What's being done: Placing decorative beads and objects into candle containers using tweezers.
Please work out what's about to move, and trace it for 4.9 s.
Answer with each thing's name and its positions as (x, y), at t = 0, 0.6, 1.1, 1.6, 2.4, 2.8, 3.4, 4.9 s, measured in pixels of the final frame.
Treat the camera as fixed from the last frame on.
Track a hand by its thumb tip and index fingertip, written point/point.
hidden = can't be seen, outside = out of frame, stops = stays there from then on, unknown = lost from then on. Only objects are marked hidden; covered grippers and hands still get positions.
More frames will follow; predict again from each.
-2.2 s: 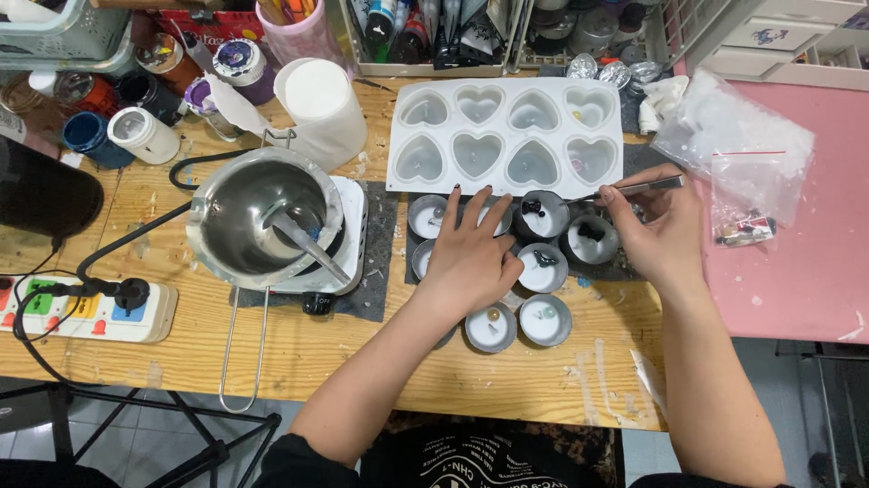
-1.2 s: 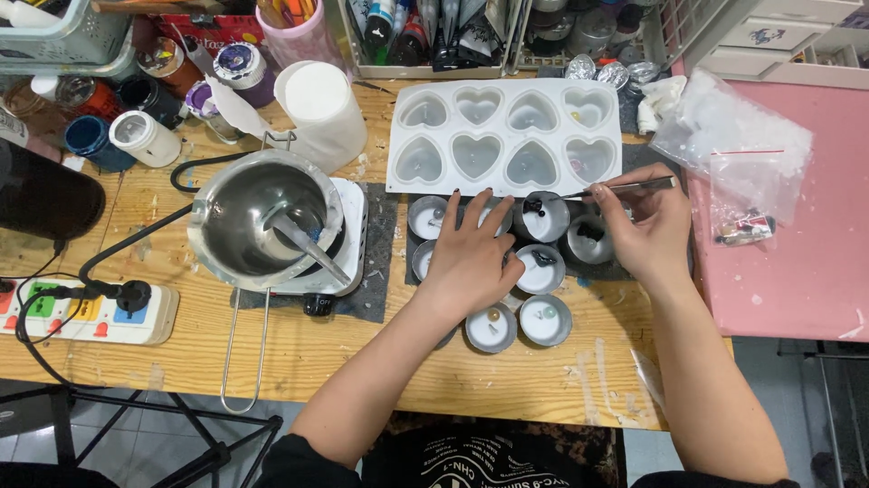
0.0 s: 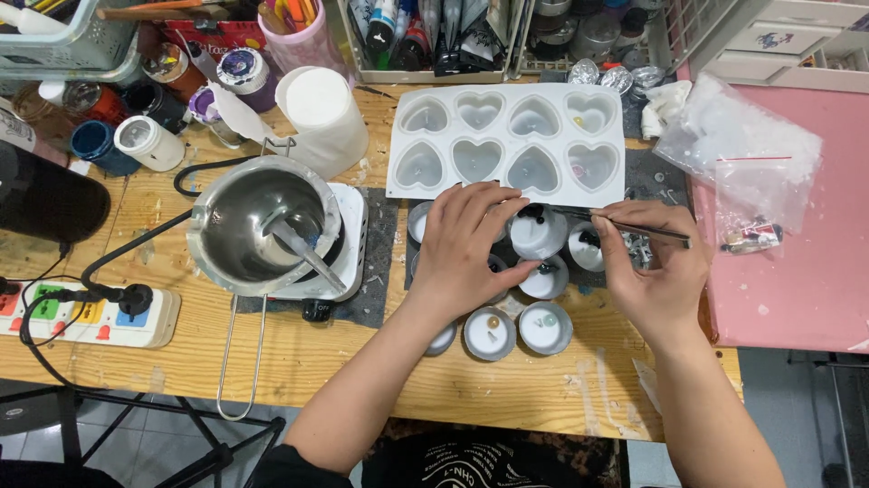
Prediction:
metal tweezers: (622, 225) (625, 260) (606, 258) (608, 258) (597, 269) (614, 258) (598, 259) (603, 261)
right hand: (602, 226)/(620, 216) (594, 251)/(623, 248) (581, 248)/(602, 249) (582, 250)/(604, 250) (570, 263)/(591, 259) (585, 257)/(609, 251) (572, 253)/(591, 250) (579, 256)/(598, 250)

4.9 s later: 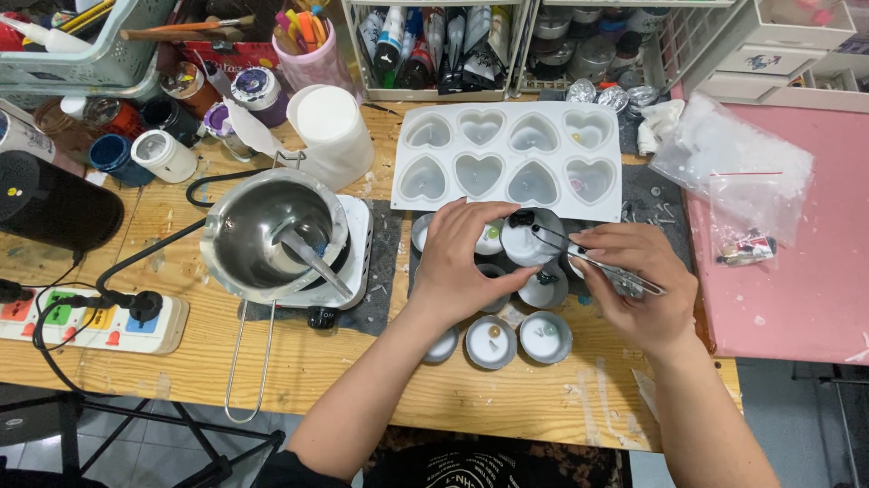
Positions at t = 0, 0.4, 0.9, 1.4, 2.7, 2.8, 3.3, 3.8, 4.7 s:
metal tweezers: (599, 264) (685, 232) (706, 220) (706, 212) (639, 221) (626, 223) (631, 217) (659, 207) (571, 284)
tealight tin with black charm: (587, 260) (587, 260) (587, 260) (587, 260) (589, 271) (590, 270) (588, 254) (514, 227) (518, 236)
left hand: (532, 271)/(514, 210) (532, 269)/(520, 205) (539, 258)/(529, 198) (548, 264)/(532, 203) (576, 297)/(582, 236) (577, 297)/(584, 235) (584, 295)/(578, 224) (525, 255)/(498, 197) (523, 272)/(499, 207)
right hand: (577, 260)/(594, 254) (653, 229)/(696, 231) (680, 215)/(723, 214) (681, 209)/(724, 205) (615, 232)/(628, 223) (606, 234)/(619, 224) (609, 232)/(622, 221) (633, 211)/(654, 202) (547, 278)/(568, 278)

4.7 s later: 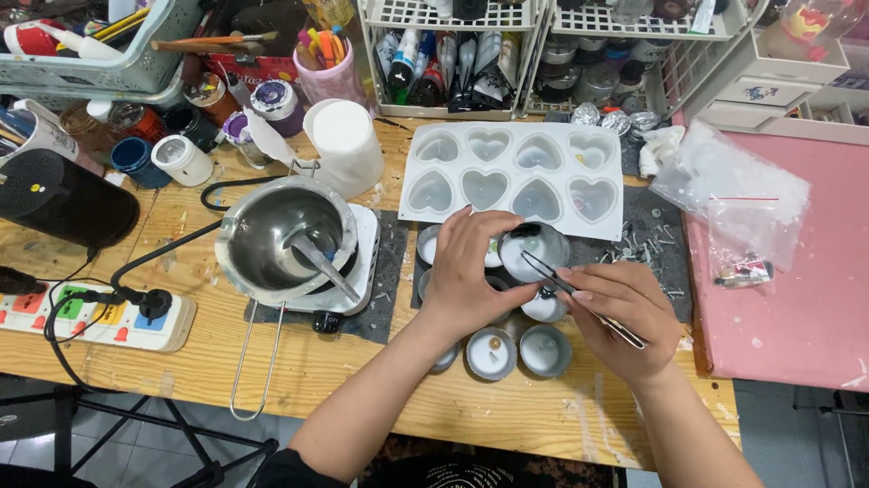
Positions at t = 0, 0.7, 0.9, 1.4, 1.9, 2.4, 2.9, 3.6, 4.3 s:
metal tweezers: (584, 300) (610, 288) (599, 292) (611, 287) (600, 281) (598, 280) (600, 281) (598, 282) (723, 239)
tealight tin with black charm: (532, 251) (532, 250) (533, 251) (536, 254) (538, 256) (538, 255) (537, 253) (535, 252) (603, 279)
left hand: (535, 286)/(516, 222) (537, 282)/(514, 222) (537, 285)/(517, 223) (541, 288)/(521, 225) (546, 291)/(525, 229) (543, 287)/(523, 227) (542, 285)/(521, 225) (539, 284)/(521, 224) (601, 311)/(603, 244)
right hand: (559, 293)/(582, 293) (589, 284)/(615, 279) (575, 286)/(597, 286) (587, 285)/(611, 281) (579, 275)/(594, 272) (579, 280)/(596, 273) (579, 279)/(598, 272) (577, 279)/(596, 272) (708, 233)/(740, 241)

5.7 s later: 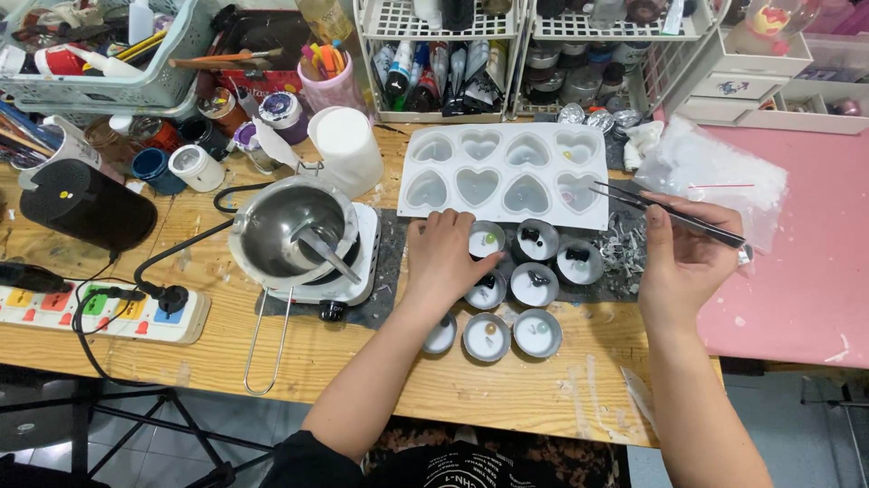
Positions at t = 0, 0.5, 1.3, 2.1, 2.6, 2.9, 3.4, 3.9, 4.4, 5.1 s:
metal tweezers: (669, 214) (557, 241) (540, 243) (555, 252) (551, 252) (556, 250) (612, 231) (597, 232) (501, 255) (485, 250)
tealight tin with green bead: (485, 241) (482, 240) (480, 211) (493, 223) (493, 223) (490, 220) (484, 234) (476, 240) stops
tealight tin with mauve bead: (427, 239) (427, 239) (427, 239) (427, 239) (427, 239) (427, 239) (431, 239) (436, 238) (440, 238) (439, 222)
left hand: (499, 260)/(469, 225) (494, 263)/(467, 224) (498, 238)/(466, 188) (514, 250)/(484, 198) (515, 252)/(489, 200) (510, 249)/(484, 197) (500, 262)/(477, 211) (493, 246)/(466, 205) (455, 252)/(430, 222) (455, 230)/(420, 197)
right hand: (653, 210)/(681, 212) (543, 247)/(546, 231) (530, 256)/(533, 239) (542, 247)/(555, 246) (537, 249)/(550, 248) (543, 247)/(555, 243) (592, 229)/(620, 226) (580, 234)/(605, 226) (491, 265)/(496, 248) (474, 265)/(480, 253)

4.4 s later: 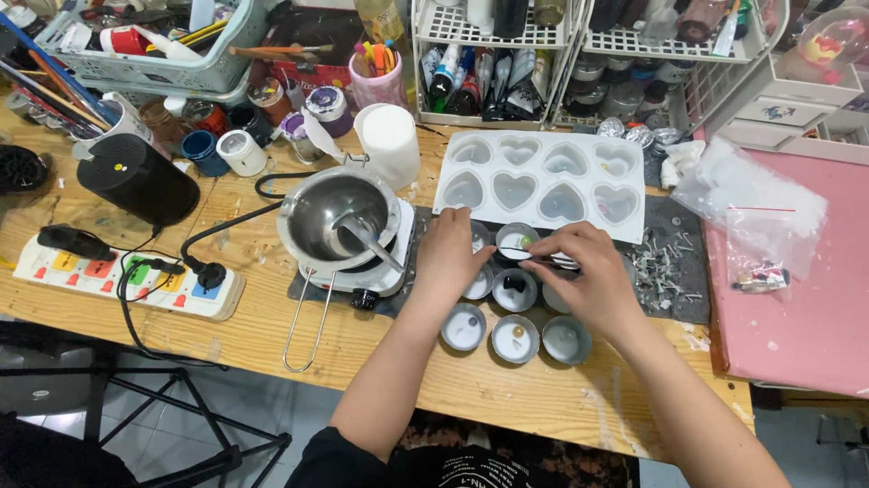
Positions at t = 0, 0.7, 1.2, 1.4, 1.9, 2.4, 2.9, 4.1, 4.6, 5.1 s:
metal tweezers: (540, 258) (522, 252) (523, 257) (551, 258) (618, 247) (625, 252) (603, 268) (614, 269) (598, 266) (598, 277)
tealight tin with mauve bead: (472, 239) (473, 223) (485, 205) (503, 210) (533, 236) (546, 236) stops
left hand: (488, 253)/(466, 222) (492, 231)/(460, 196) (506, 221)/(476, 175) (522, 230)/(493, 178) (552, 258)/(530, 207) (559, 273)/(538, 203) (544, 260)/(530, 208) stops
right hand: (529, 266)/(535, 251) (510, 267)/(516, 255) (510, 270)/(519, 256) (542, 269)/(548, 254) (601, 253)/(618, 241) (611, 249)/(629, 247) (589, 265)/(610, 260) (592, 264)/(614, 260) (581, 264)/(604, 260) (578, 276)/(601, 270)

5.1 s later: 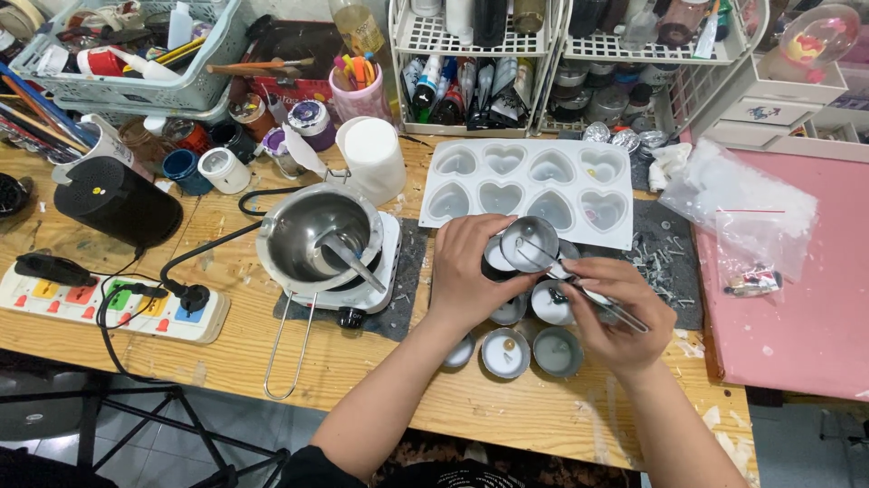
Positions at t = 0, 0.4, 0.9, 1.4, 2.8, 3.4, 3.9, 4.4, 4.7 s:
metal tweezers: (585, 287) (585, 276) (602, 280) (626, 262) (530, 271) (505, 266) (534, 253) (629, 270) (575, 268)
tealight tin with mauve bead: (530, 244) (529, 245) (524, 241) (506, 229) (462, 250) (462, 250) hidden hidden hidden
tealight tin with pale bead: hidden hidden hidden hidden (458, 292) (459, 289) (488, 273) (534, 245) (534, 248)
left hand: (535, 274)/(511, 221) (537, 275)/(514, 221) (535, 272)/(508, 214) (515, 259)/(498, 203) (483, 312)/(443, 266) (477, 312)/(446, 265) (506, 298)/(474, 240) (559, 267)/(527, 215) (556, 273)/(526, 221)
right hand: (565, 287)/(587, 281) (568, 269)/(582, 263) (577, 273)/(597, 266) (610, 263)/(639, 259) (514, 277)/(523, 267) (491, 278)/(504, 269) (514, 269)/(525, 254) (610, 270)/(643, 262) (564, 271)/(583, 266)

